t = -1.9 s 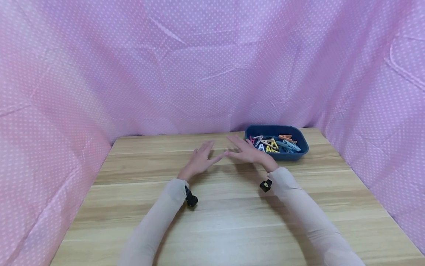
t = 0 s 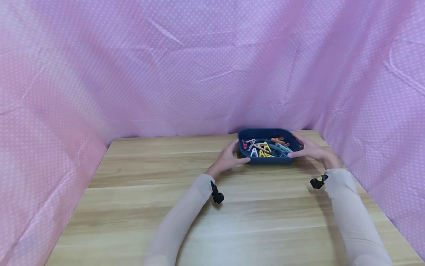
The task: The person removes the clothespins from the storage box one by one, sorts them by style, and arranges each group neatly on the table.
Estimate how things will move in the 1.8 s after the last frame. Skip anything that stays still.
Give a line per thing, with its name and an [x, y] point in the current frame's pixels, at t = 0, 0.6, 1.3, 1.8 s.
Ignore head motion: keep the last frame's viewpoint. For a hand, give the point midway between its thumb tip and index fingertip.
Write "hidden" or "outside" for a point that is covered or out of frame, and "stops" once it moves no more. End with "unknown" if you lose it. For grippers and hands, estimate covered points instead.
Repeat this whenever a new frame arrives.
dark blue storage box: [270, 147] [243, 151] [225, 155] [225, 154]
cream clothespin: [259, 146] [234, 151] [218, 153] [218, 154]
pale pink clothespin: [250, 143] [226, 148] [210, 150] [210, 150]
left hand: [244, 149] [214, 152] [196, 155] [196, 156]
right hand: [291, 144] [265, 148] [251, 151] [250, 149]

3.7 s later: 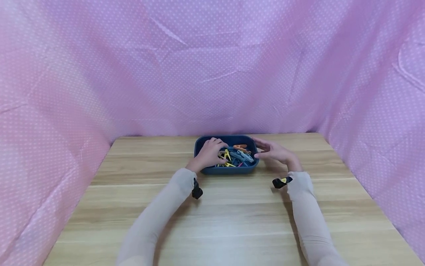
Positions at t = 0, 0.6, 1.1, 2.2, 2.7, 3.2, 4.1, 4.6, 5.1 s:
left hand: [227, 155] [228, 156] [229, 155] [227, 157] [226, 157] [224, 156] [226, 160] [225, 163] [216, 156]

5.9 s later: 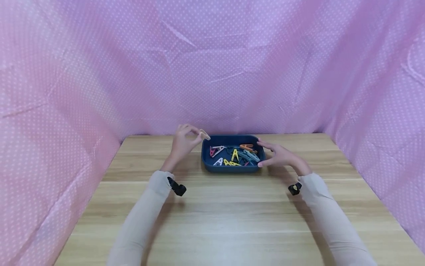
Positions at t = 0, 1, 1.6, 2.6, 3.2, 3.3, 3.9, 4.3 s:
cream clothespin: [204, 135] [191, 145] [189, 148] [193, 146] stops
left hand: [198, 135] [188, 144] [185, 152] [189, 156] [189, 147] [191, 145] [206, 143] [214, 146]

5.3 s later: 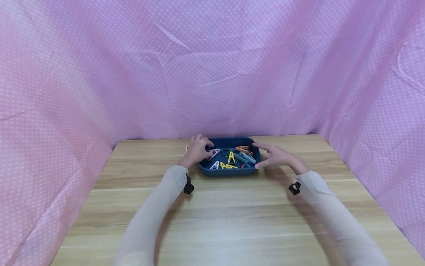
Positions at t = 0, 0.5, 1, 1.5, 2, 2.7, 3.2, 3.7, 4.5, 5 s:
pale pink clothespin: [214, 153] [214, 153] [214, 152] [214, 153] [215, 153] [216, 148] [208, 143] [188, 144] [182, 148] [181, 149]
left hand: [211, 150] [211, 150] [210, 151] [206, 154] [209, 152] [208, 147] [199, 144] [181, 147] [173, 151] [172, 151]
right hand: [254, 155] [254, 153] [254, 154] [253, 154] [254, 154] [253, 154] [254, 154] [254, 152] [255, 146] [256, 146]

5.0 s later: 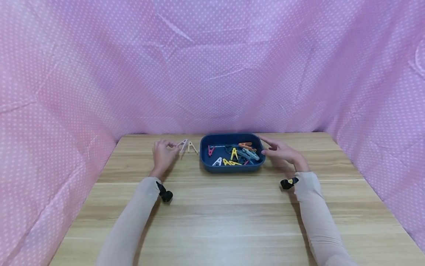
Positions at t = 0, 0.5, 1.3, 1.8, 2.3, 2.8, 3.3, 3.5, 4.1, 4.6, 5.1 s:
left hand: [175, 147] [176, 147] [176, 155] [176, 155] [176, 154] [191, 138] [230, 142] [238, 147] [251, 156] [252, 160] [242, 157]

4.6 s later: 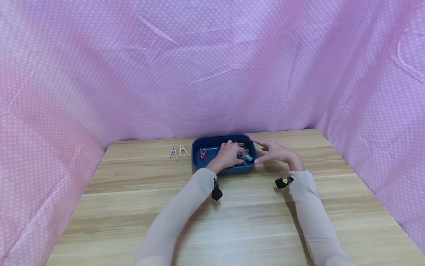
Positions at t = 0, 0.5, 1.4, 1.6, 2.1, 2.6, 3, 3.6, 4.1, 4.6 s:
teal clothespin: hidden hidden [231, 151] [230, 151] [227, 151] [224, 145] [203, 138] [166, 143] [162, 147] [162, 150]
left hand: [244, 161] [234, 158] [224, 157] [223, 156] [218, 153] [213, 148] [192, 144] [156, 152] [151, 156] [152, 158]

